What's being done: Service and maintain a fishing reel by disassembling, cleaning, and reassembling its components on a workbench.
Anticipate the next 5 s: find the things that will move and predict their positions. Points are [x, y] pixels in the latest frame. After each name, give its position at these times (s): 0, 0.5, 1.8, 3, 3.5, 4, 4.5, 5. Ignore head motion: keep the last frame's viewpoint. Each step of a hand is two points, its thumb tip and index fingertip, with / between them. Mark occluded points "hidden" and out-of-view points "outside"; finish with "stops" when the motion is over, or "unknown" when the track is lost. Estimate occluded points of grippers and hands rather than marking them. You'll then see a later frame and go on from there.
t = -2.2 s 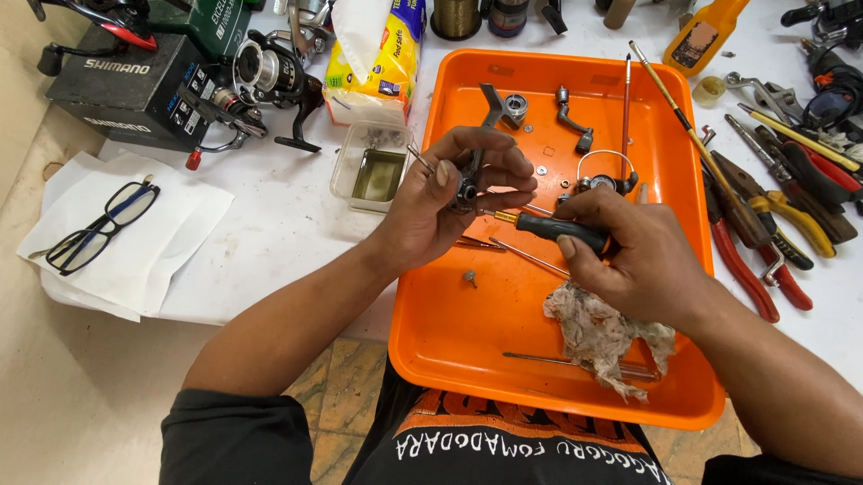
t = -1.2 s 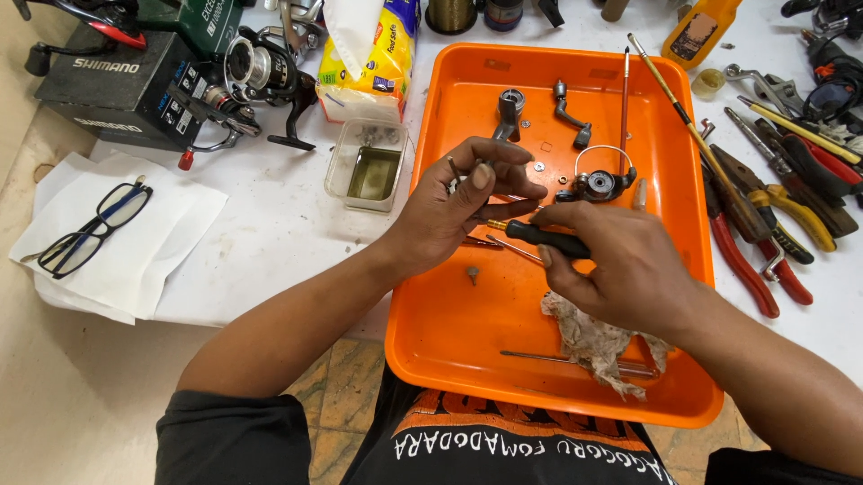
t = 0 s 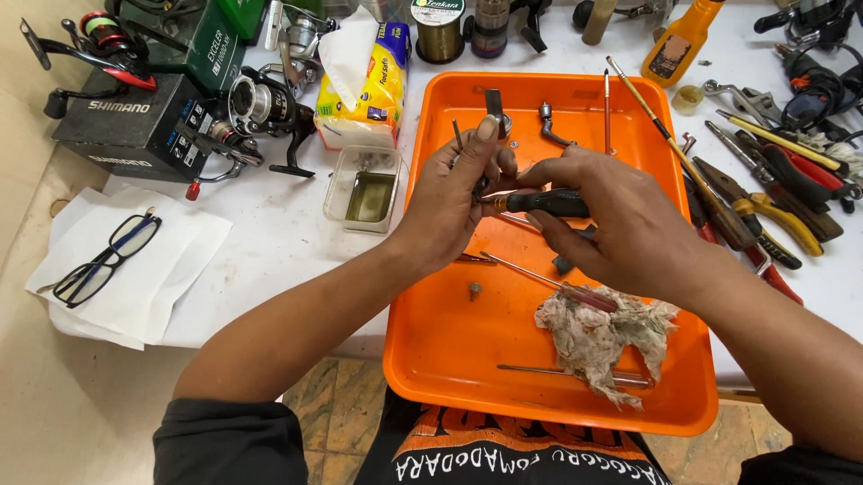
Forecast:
dark grey fishing reel body: [485, 168] [480, 189] [470, 190] stops
black-handled screwdriver with gold collar: [537, 201] [530, 222] [525, 229] [520, 240] [520, 233] stops
left hand: [488, 123]/[491, 166] [483, 153]/[487, 186] [417, 138]/[498, 181] [425, 141]/[499, 180] [425, 141]/[491, 184] [422, 140]/[486, 184] stops
right hand: [536, 217]/[529, 177] [533, 232]/[536, 196] [537, 236]/[525, 202] [521, 261]/[510, 224] [528, 249]/[511, 211] [535, 236]/[522, 204] [525, 243]/[510, 211] [529, 248]/[519, 205]

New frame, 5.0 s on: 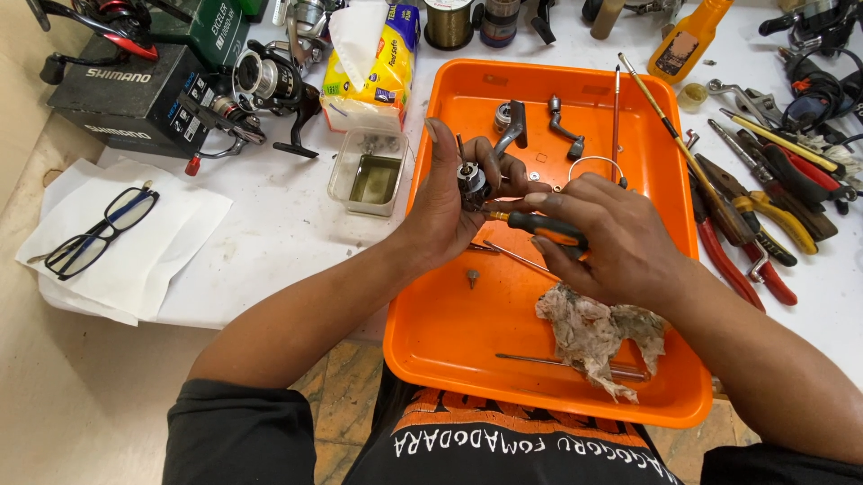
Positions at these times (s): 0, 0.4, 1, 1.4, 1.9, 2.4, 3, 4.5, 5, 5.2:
right hand: [536, 240]/[529, 196] [537, 238]/[522, 201] [540, 245]/[525, 196] [536, 242]/[520, 204] [532, 247]/[517, 213] [546, 242]/[520, 204] [537, 236]/[516, 209] [537, 232]/[518, 202] stops

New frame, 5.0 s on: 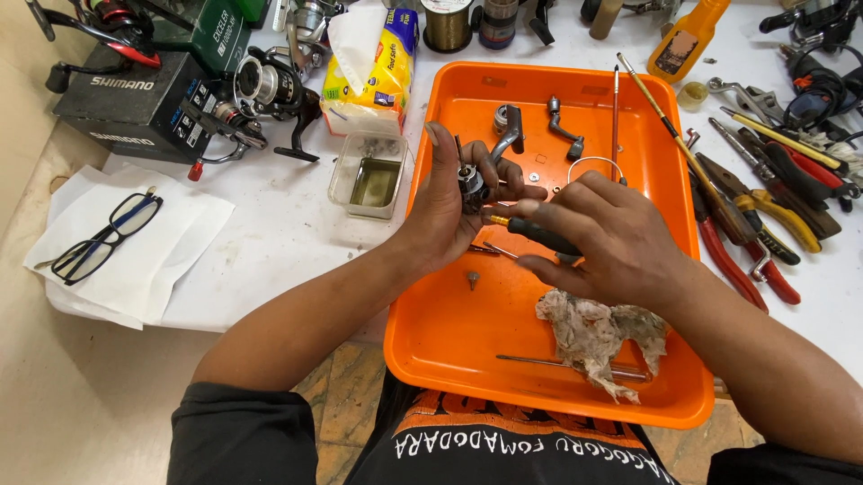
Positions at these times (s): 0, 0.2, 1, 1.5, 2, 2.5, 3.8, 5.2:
dark grey fishing reel body: [476, 182] [477, 181] [474, 181] [473, 181] [467, 172] [493, 167] [457, 148] [387, 164]
black-handled screwdriver with gold collar: [531, 230] [531, 227] [534, 228] [531, 225] [531, 214] [586, 216] [586, 208] [512, 226]
left hand: [426, 129]/[491, 179] [429, 128]/[491, 179] [429, 129]/[491, 178] [426, 127]/[488, 176] [418, 123]/[480, 167] [521, 186]/[504, 166] [488, 145]/[484, 116] [406, 178]/[416, 129]
right hand: [523, 251]/[517, 200] [541, 240]/[516, 204] [538, 240]/[520, 200] [535, 228]/[520, 202] [553, 218]/[526, 208] [553, 214]/[551, 201] [558, 204]/[557, 188] [512, 235]/[493, 218]

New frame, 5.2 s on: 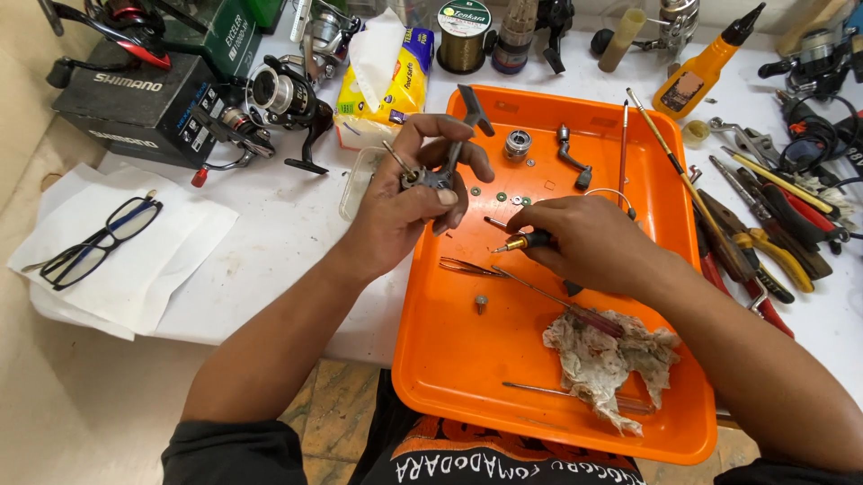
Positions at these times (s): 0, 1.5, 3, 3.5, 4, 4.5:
dark grey fishing reel body: [434, 175] [483, 210] [489, 219] [488, 228] [493, 230] [497, 237]
black-handled screwdriver with gold collar: [531, 240] [565, 227] [555, 241] [551, 239] [561, 236] [557, 234]
left hand: [453, 190]/[464, 143] [500, 243]/[507, 138] [500, 260]/[522, 152] [502, 244]/[529, 177] [513, 248]/[535, 176] [507, 249]/[543, 200]
right hand: [531, 249]/[512, 232] [569, 244]/[555, 221] [557, 250]/[545, 224] [552, 245]/[536, 227] [557, 249]/[557, 207] [553, 244]/[541, 225]

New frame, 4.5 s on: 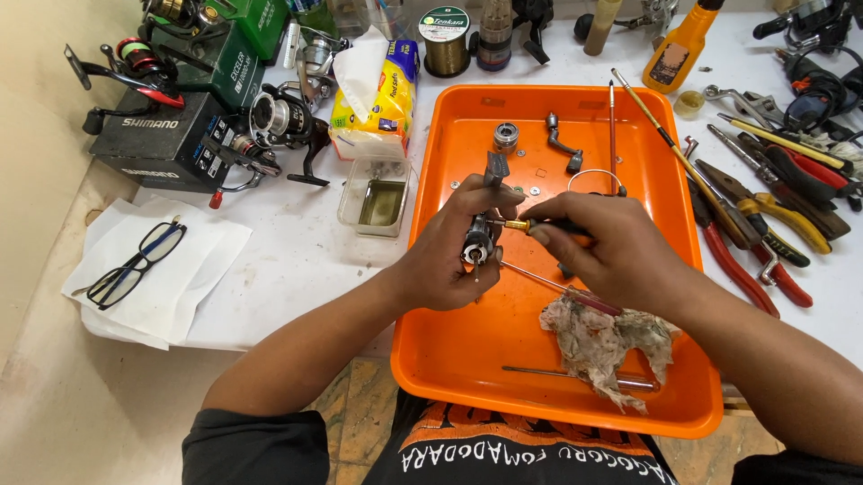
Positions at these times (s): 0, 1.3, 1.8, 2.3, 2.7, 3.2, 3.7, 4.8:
dark grey fishing reel body: [480, 234] [462, 227] stops
black-handled screwdriver with gold collar: [542, 226] [537, 220] [536, 219] [538, 218] [535, 212] [538, 215] [539, 215] [529, 212]
left hand: [494, 245]/[516, 194] [498, 220]/[495, 217] [494, 224]/[491, 223] [493, 224]/[491, 220] [491, 217]/[486, 216] stops
right hand: [539, 236]/[527, 219] [537, 242]/[536, 213] [570, 199]/[539, 212] [546, 230]/[538, 210] [550, 218]/[539, 199] [571, 187]/[531, 198] [548, 223]/[541, 202] [547, 209]/[535, 206]

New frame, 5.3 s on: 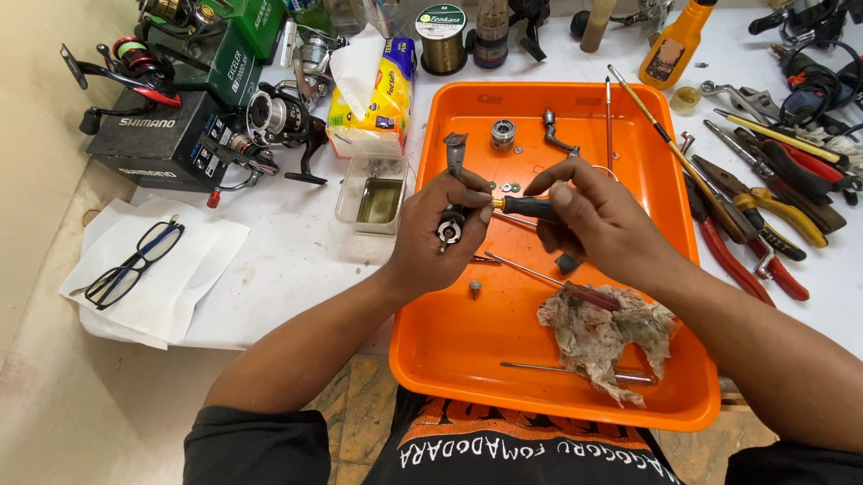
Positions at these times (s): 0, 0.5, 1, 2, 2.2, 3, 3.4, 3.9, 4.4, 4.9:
dark grey fishing reel body: [452, 218] [454, 218] [455, 217] [457, 220] [457, 221] [461, 226] [463, 224] [472, 221] stops
black-handled screwdriver with gold collar: [530, 206] [534, 203] [534, 202] [525, 208] [535, 206] [525, 218] [537, 219] [535, 231] [539, 233] [544, 226]
left hand: [484, 208]/[482, 206] [486, 208]/[483, 205] [485, 207]/[482, 204] [489, 213]/[486, 209] [488, 212]/[485, 208] [496, 215]/[491, 213] [499, 214]/[495, 209] [495, 234]/[493, 171] [492, 238]/[491, 161] [488, 239]/[487, 156]
right hand: [555, 188]/[530, 193] [536, 221]/[536, 190] [538, 220]/[535, 195] [544, 205]/[536, 177] [535, 224]/[540, 175] [540, 211]/[521, 191] [524, 229]/[520, 186] [528, 239]/[513, 208] [528, 236]/[498, 215] [535, 229]/[511, 203]

